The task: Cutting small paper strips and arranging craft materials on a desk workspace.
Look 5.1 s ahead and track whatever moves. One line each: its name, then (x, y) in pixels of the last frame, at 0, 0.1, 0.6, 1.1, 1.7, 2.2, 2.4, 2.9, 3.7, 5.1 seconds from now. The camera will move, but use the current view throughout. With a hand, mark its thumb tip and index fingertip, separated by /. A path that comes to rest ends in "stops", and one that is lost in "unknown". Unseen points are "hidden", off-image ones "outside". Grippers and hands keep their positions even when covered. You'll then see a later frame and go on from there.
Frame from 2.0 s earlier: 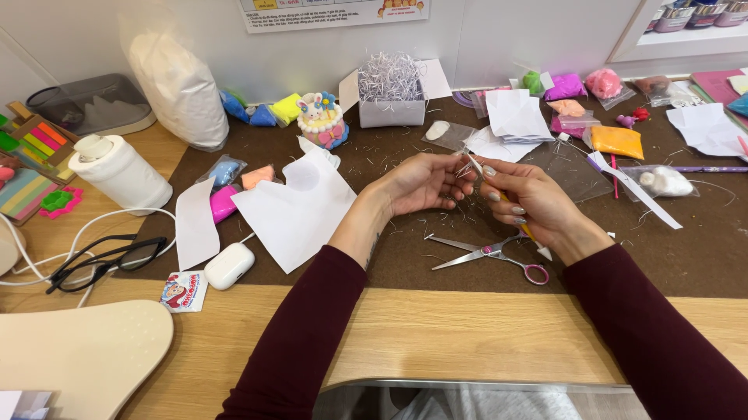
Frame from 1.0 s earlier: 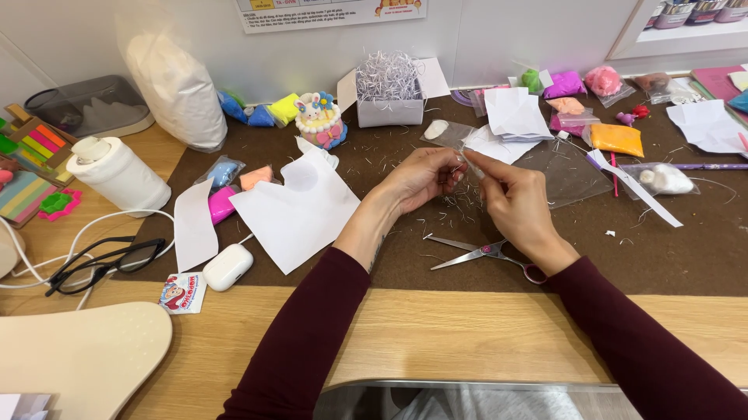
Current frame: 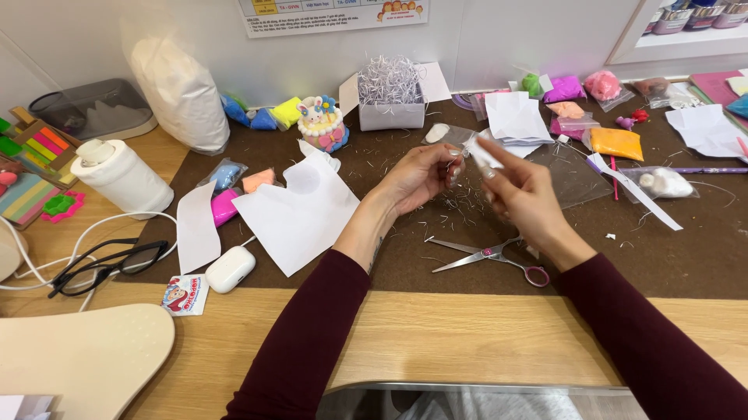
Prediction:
small bunch of thin white paper strips: (459, 154) (465, 156) (464, 154) (462, 155) (478, 164) (469, 156) (467, 158) (465, 158) (467, 164) (460, 162)
left hand: (458, 156)/(464, 154) (461, 156)/(467, 156) (467, 157)/(473, 157) (454, 165)/(449, 174) (473, 162)/(466, 170) (472, 157)/(478, 169) (468, 162)/(472, 168) (467, 164)/(468, 169) (468, 167)/(473, 170) (459, 164)/(464, 169)
right hand: (490, 170)/(481, 139) (481, 174)/(469, 144) (503, 173)/(479, 148) (489, 186)/(472, 161) (489, 187)/(473, 170) (493, 170)/(476, 155) (491, 173)/(476, 158) (489, 176)/(473, 160) (488, 175)/(470, 157) (493, 183)/(463, 161)

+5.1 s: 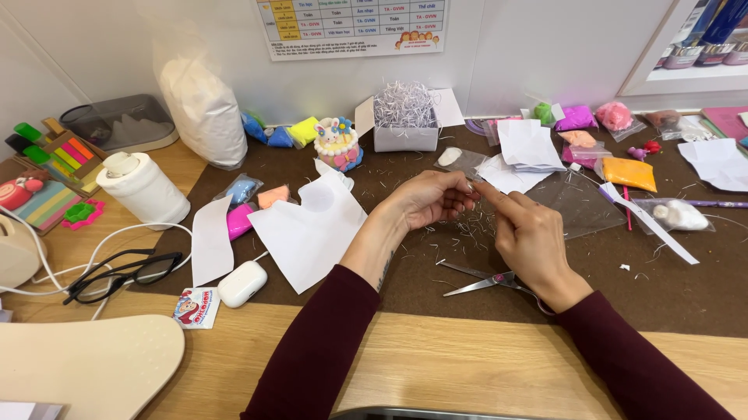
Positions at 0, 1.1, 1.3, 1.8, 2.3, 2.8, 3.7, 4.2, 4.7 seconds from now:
yellow sculpting tool with white tips: hidden hidden hidden (534, 220) (540, 215) (541, 212) (542, 213) (613, 221) (568, 202)
pink-handled metal scissors: (497, 280) (497, 280) (497, 280) (497, 280) (497, 280) (497, 280) (497, 280) (512, 281) (564, 274)
small bunch of thin white paper strips: (472, 187) (469, 187) (471, 194) (439, 150) hidden hidden hidden hidden hidden
left hand: (471, 188)/(476, 193) (469, 192)/(475, 198) (469, 194)/(476, 200) (447, 137)/(447, 146) (388, 89)/(401, 84) (408, 88)/(405, 87) (442, 213)/(436, 211) (471, 298)/(459, 282) (531, 307)/(527, 294)
right hand: (505, 208)/(476, 186) (499, 207)/(471, 189) (509, 199)/(483, 178) (507, 209)/(510, 164) (507, 210)/(504, 170) (511, 206)/(507, 167) (499, 211)/(505, 196) (561, 209)/(570, 190) (527, 199)/(527, 175)

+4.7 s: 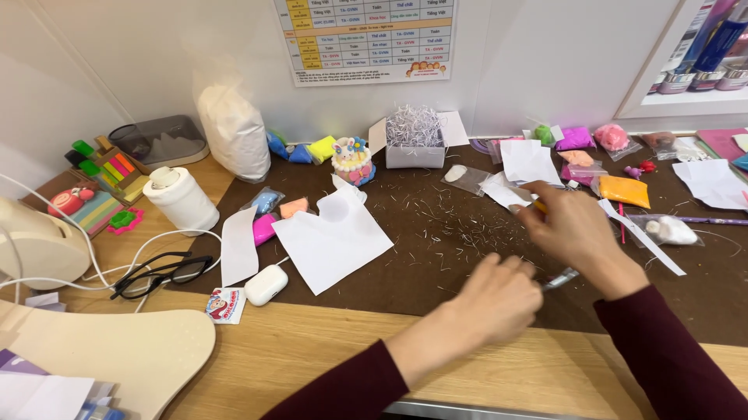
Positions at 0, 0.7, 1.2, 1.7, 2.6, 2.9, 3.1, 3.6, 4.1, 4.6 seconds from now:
yellow sculpting tool with white tips: (549, 211) (472, 219) stops
pink-handled metal scissors: (559, 280) (574, 303) (574, 297) (578, 285) (501, 165) (509, 162) (492, 172) (461, 192) stops
notched white paper sheet: (332, 239) (334, 237) (373, 196) (420, 186) (445, 182) (455, 173) (418, 134) (399, 125) stops
left hand: (526, 308)/(523, 297) (324, 227)/(305, 209) (345, 184)/(342, 185) (400, 195)/(397, 205) (413, 186)/(421, 197) (480, 210)/(470, 216) (439, 156)/(450, 175) (424, 140)/(421, 142) (428, 148)/(423, 150) (424, 156)/(422, 149)
right hand: (523, 210)/(523, 189) (569, 265)/(557, 239) (611, 300)/(599, 277) (621, 311)/(638, 312) (476, 199)/(473, 204) (482, 193)/(478, 199) (481, 196)/(470, 221) (459, 216)/(453, 245) stops

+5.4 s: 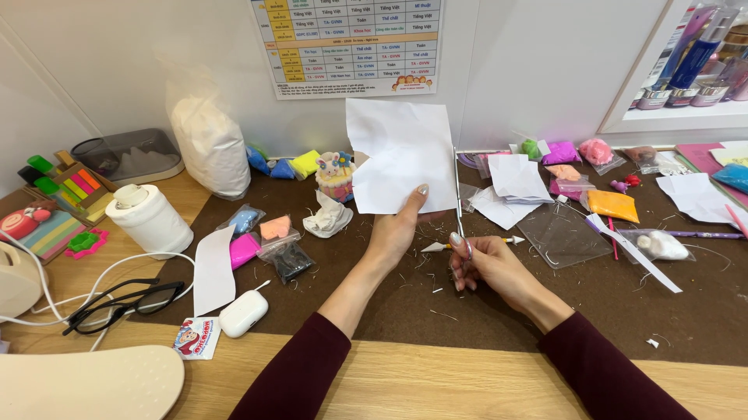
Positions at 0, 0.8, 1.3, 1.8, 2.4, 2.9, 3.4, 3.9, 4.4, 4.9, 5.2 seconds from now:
pink-handled metal scissors: (459, 212) (479, 197) (495, 192) (482, 197) (489, 195) (503, 187) (470, 204) (497, 187) (501, 187) (452, 212) (451, 211)
notched white paper sheet: (403, 156) (428, 176) (443, 186) (426, 178) (437, 187) (447, 189) (406, 158) (444, 183) (427, 169) (387, 149) (390, 152)
left hand: (425, 185)/(418, 192) (455, 206)/(438, 215) (462, 206)/(445, 224) (444, 211)/(441, 210) (452, 217)/(460, 237) (455, 226)/(464, 242) (431, 183)/(415, 183) (464, 214)/(448, 219) (445, 204)/(428, 194) (416, 165)/(416, 173) (420, 166)/(416, 175)
right hand: (449, 235)/(453, 268) (468, 215)/(463, 251) (482, 204)/(475, 242) (483, 209)/(469, 251) (476, 211)/(475, 246) (490, 201)/(485, 237) (470, 221)/(456, 264) (486, 205)/(478, 240) (492, 202)/(484, 238) (450, 237)/(452, 274) (450, 243)/(452, 276)

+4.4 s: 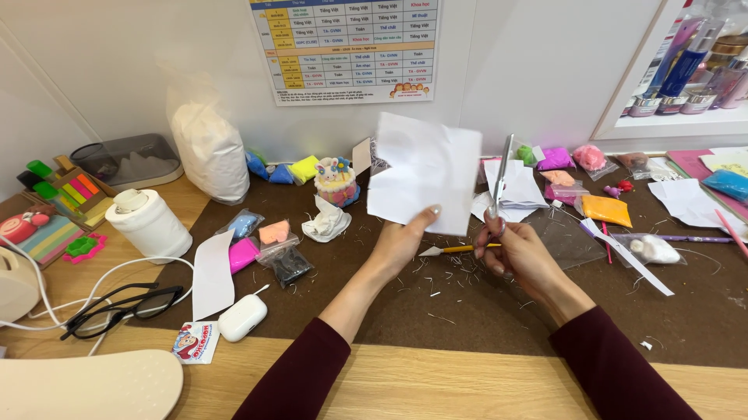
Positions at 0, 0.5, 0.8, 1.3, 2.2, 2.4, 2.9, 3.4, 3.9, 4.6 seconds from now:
pink-handled metal scissors: (498, 191) (450, 216) (448, 215) (448, 218) (466, 209) (466, 208) (476, 201) (476, 201) (467, 206) (476, 207)
notched white paper sheet: (425, 174) (386, 154) (389, 157) (388, 158) (413, 170) (414, 171) (424, 177) (426, 181) (410, 174) (428, 185)
left hand: (443, 209)/(426, 198) (415, 170)/(414, 178) (419, 171)/(415, 180) (417, 165)/(414, 177) (436, 192)/(421, 207) (437, 207)/(422, 201) (449, 198)/(436, 212) (450, 201)/(435, 212) (437, 203)/(421, 202) (446, 209)/(430, 214)
right hand: (489, 206)/(481, 242) (448, 240)/(450, 278) (448, 247)/(450, 279) (442, 248)/(451, 281) (458, 229)/(456, 266) (458, 234)/(461, 267) (474, 217)/(463, 257) (472, 219)/(464, 259) (465, 226)/(461, 267) (469, 223)/(467, 259)

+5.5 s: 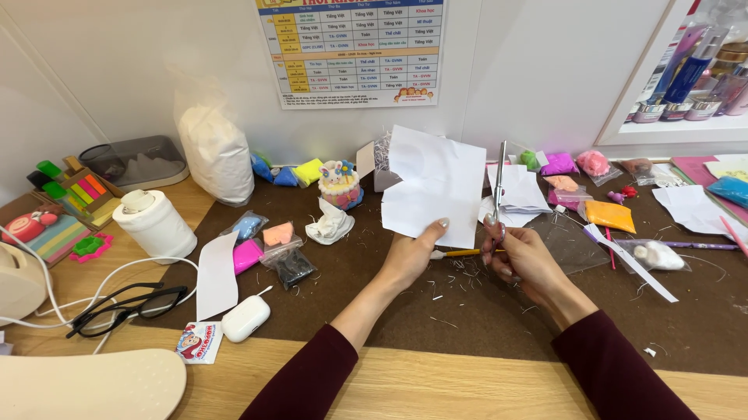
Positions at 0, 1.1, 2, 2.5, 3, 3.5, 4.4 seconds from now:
pink-handled metal scissors: (497, 195) (451, 224) (461, 218) (471, 214) (483, 205) (486, 204) (464, 219)
notched white paper sheet: (434, 187) (392, 162) (409, 175) (422, 183) (436, 197) (439, 207) (411, 182)
left hand: (450, 216)/(439, 219) (417, 177)/(411, 188) (436, 191)/(420, 200) (447, 220)/(433, 216) (450, 228)/(444, 223) (457, 236)/(462, 250) (433, 204)/(447, 224)
right hand: (488, 215)/(485, 248) (448, 254)/(454, 285) (452, 243)/(455, 275) (462, 236)/(462, 267) (472, 225)/(474, 258) (476, 223)/(477, 254) (461, 244)/(466, 273)

